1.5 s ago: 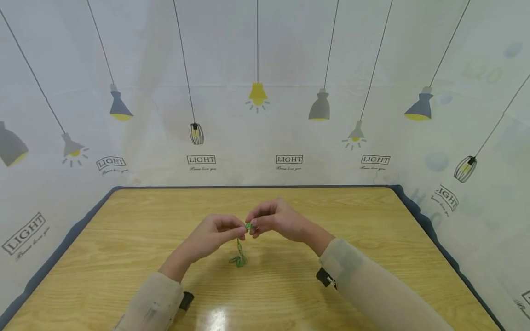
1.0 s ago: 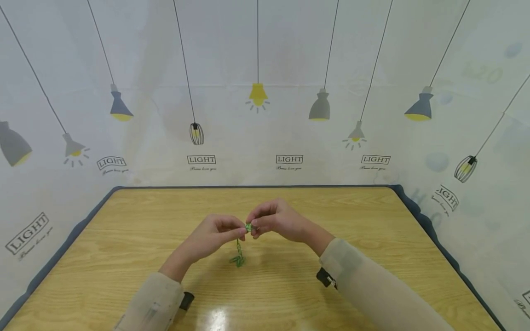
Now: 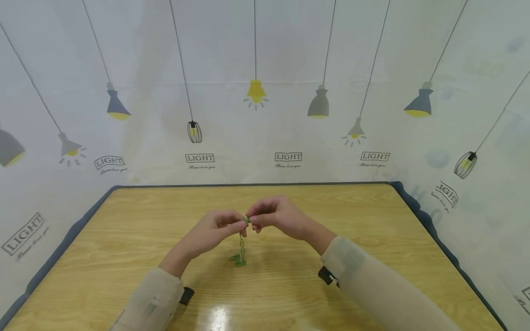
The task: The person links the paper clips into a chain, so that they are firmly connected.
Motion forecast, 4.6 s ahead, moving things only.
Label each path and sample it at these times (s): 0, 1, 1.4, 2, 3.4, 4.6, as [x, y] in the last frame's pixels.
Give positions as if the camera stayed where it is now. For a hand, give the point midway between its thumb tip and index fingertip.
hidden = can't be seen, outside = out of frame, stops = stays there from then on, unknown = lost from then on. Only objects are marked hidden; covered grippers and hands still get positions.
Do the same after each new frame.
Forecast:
single green paper clip: hidden [247, 222] [247, 222] [248, 223] [266, 199] [248, 215]
right hand: [251, 216] [258, 207] [259, 208] [248, 218] [264, 196] [248, 207]

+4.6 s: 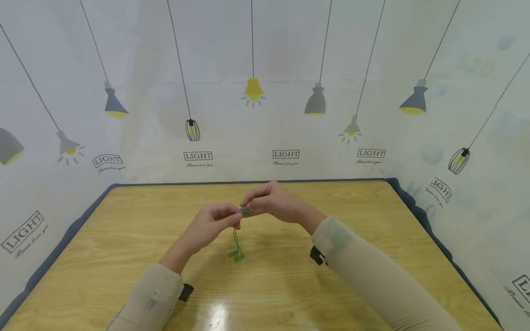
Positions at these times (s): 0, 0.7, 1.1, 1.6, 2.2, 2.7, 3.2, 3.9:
green paper clip chain: [237, 242] [235, 241] [235, 242] [235, 242] [235, 240] [236, 224] [243, 222] [251, 224]
left hand: [244, 214] [243, 214] [242, 215] [242, 214] [242, 215] [241, 217] [241, 221] [248, 235]
right hand: [246, 204] [245, 205] [246, 207] [246, 207] [251, 206] [268, 198] [278, 201] [272, 198]

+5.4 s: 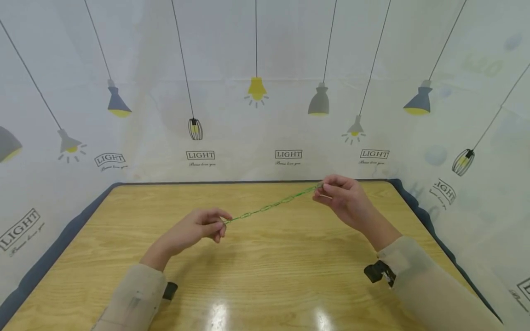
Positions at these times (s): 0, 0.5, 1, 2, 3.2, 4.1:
green paper clip chain: [272, 206] [267, 207] [270, 215] [260, 227] [261, 234] [268, 226]
left hand: [231, 219] [223, 202] [239, 204] [259, 203] [263, 203] [258, 207]
right hand: [322, 186] [319, 193] [305, 198] [271, 199] [270, 202] [277, 210]

